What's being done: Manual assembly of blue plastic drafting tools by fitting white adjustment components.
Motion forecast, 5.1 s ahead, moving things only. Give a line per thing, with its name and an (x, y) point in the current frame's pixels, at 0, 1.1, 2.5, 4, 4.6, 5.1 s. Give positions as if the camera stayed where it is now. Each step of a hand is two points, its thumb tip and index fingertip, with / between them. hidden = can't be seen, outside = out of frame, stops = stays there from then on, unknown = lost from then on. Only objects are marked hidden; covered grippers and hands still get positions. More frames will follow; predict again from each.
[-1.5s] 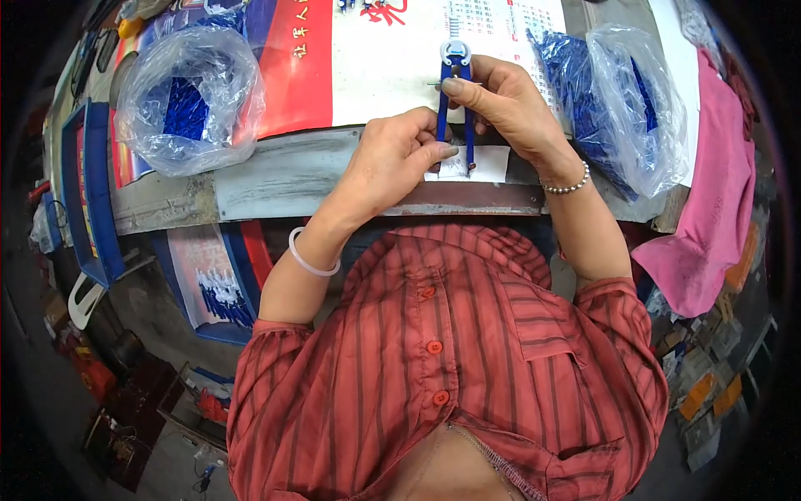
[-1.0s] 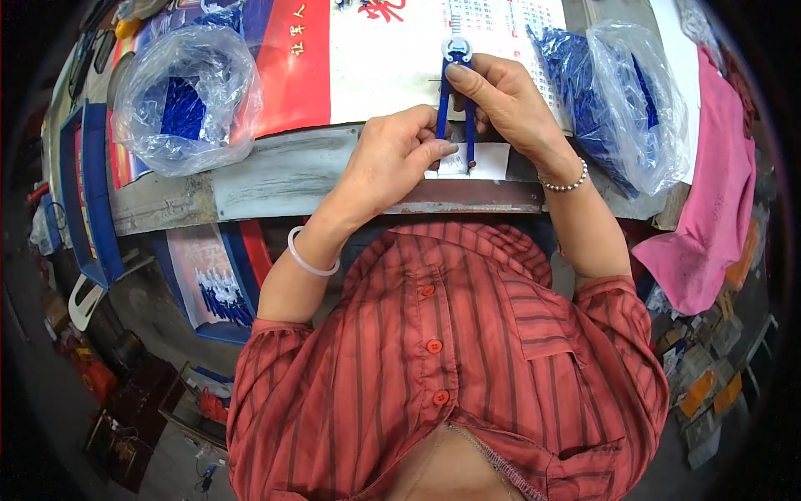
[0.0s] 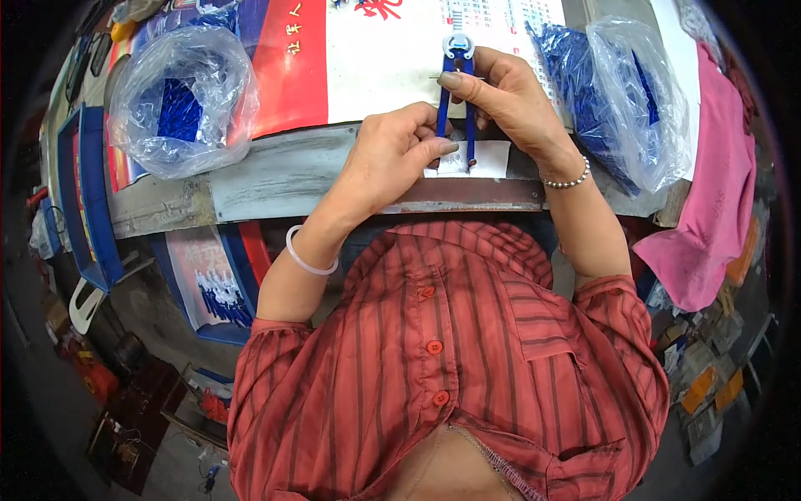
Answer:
blue drafting compass with white head: (457, 95) (456, 95) (495, 232) (192, 331) (177, 345) (177, 345)
left hand: (447, 146)/(438, 138) (447, 148)/(437, 138) (451, 258)/(450, 245) (219, 311)/(215, 310) (288, 337)/(288, 338) (322, 315)/(311, 316)
right hand: (443, 81)/(448, 83) (443, 80)/(440, 80) (476, 244)/(480, 236) (367, 273)/(365, 258) (358, 280)/(358, 264) (338, 290)/(336, 274)

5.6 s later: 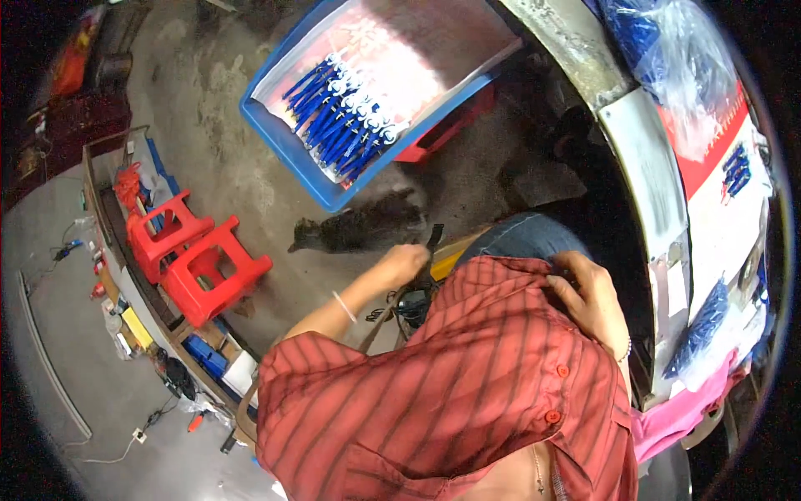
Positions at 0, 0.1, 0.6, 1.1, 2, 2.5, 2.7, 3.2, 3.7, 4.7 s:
blue drafting compass with white head: (744, 190) (744, 190) (744, 190) (747, 175) (680, 291) (657, 312) (654, 320) (666, 318) (684, 318) (679, 318)
small blue plastic insert: hidden hidden hidden hidden hidden hidden hidden (718, 363) (700, 346) (688, 324)
left hand: (427, 256)/(425, 254) (464, 246)/(463, 236) (586, 278)/(591, 257) (535, 233)/(518, 216) (662, 312)/(707, 291) (656, 334)/(654, 324) (650, 347)/(651, 325) (657, 343)/(670, 322) (676, 343)/(686, 320) (674, 339)/(681, 320)
right hand: (559, 280)/(564, 263) (564, 286)/(567, 268) (706, 304)/(706, 289) (738, 167)/(743, 166) (674, 314)/(682, 303) (714, 356)/(718, 355) (705, 336)/(705, 341) (718, 365)/(717, 363) (707, 348)/(709, 331) (687, 326)/(696, 321)

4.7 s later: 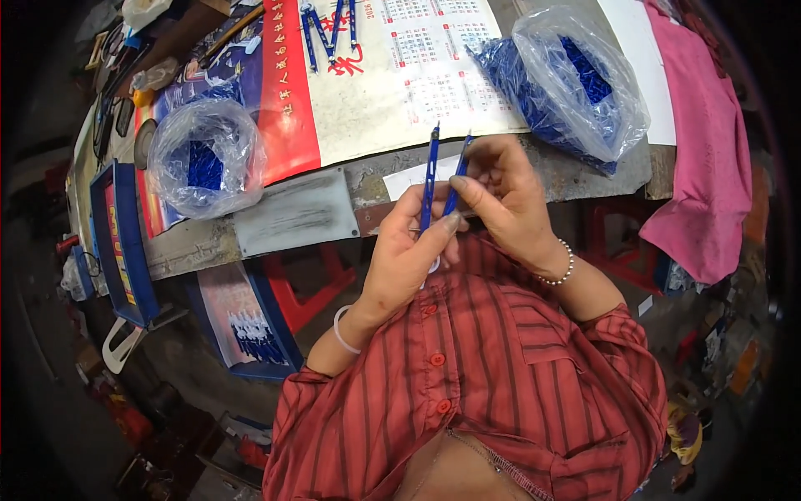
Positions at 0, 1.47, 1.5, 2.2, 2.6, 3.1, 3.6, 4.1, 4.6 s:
blue drafting compass with white head: (438, 200) (279, 283) (273, 278) (250, 289) (319, 250) (366, 228) (378, 228) (398, 241) (399, 234)
small blue plastic insert: hidden hidden hidden hidden (377, 151) (389, 199) (387, 238) (397, 257) hidden
left hand: (453, 222)/(453, 188) (273, 276)/(281, 275) (270, 278)/(279, 278) (253, 272)/(264, 270) (306, 256)/(319, 250) (361, 243)/(373, 225) (375, 247)/(383, 225) (399, 263)/(404, 235) (385, 250)/(395, 237)
right hand: (461, 182)/(469, 153) (198, 161)/(196, 156) (195, 162)/(193, 157) (169, 148)/(171, 146) (368, 148)/(367, 143) (383, 193)/(382, 180) (402, 243)/(401, 228) (419, 251)/(406, 245) (426, 214)/(431, 150)

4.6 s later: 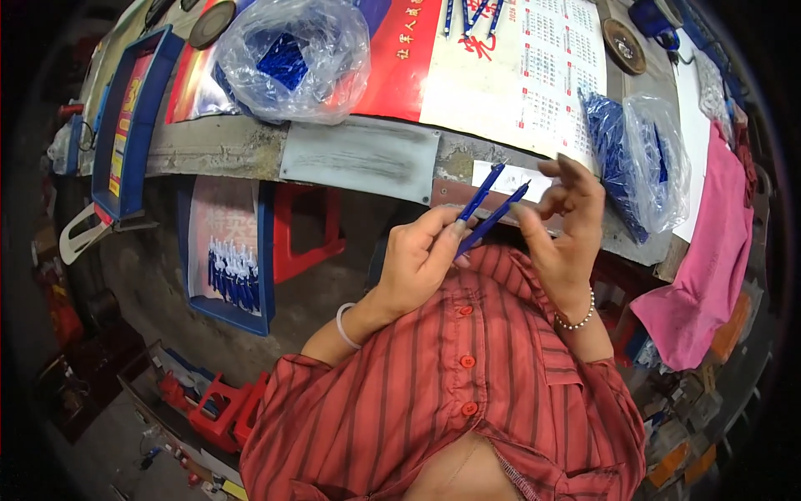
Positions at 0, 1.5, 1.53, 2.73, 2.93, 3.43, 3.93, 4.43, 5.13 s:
blue drafting compass with white head: (478, 219) (516, 225) (514, 224) (510, 221) (510, 208) (504, 207) (516, 206) (508, 205) (503, 201)
small blue plastic insert: hidden hidden hidden hidden hidden hidden (647, 193) (555, 214) (515, 243)
left hand: (460, 228)/(470, 221) (498, 229)/(497, 242) (497, 228)/(497, 241) (507, 226)/(500, 234) (511, 222)/(505, 220) (504, 217)/(508, 204) (518, 220)/(521, 206) (502, 207)/(511, 202) (517, 224)/(510, 193)
right hand: (517, 211)/(555, 159) (524, 186)/(519, 201) (523, 185)/(517, 199) (625, 204)/(625, 198) (660, 176)/(663, 162) (662, 169)/(668, 168) (644, 202)/(644, 177) (576, 188)/(565, 188) (514, 252)/(522, 225)

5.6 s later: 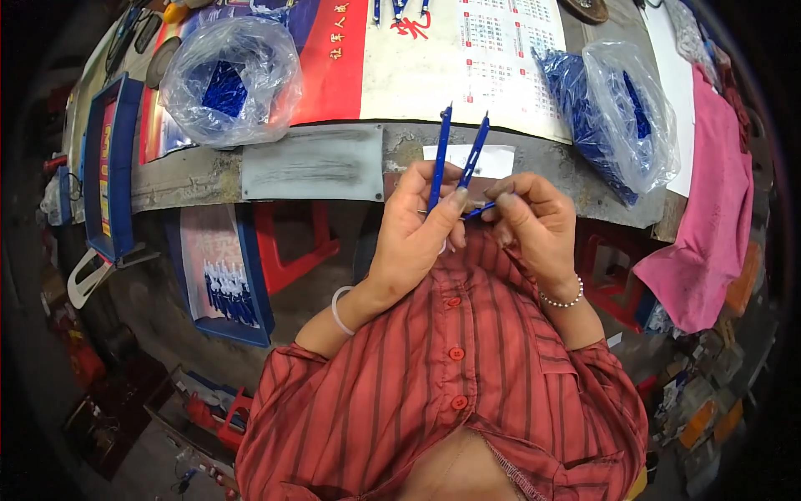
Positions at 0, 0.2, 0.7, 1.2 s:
blue drafting compass with white head: (452, 178) (459, 192) (463, 200) (452, 209)
left hand: (465, 201)/(457, 176) (467, 214)/(464, 185) (475, 226)/(472, 189) (436, 197)/(470, 222)
right hand: (501, 197)/(493, 193) (510, 183)/(496, 184) (492, 191)/(491, 179) (471, 189)/(464, 183)

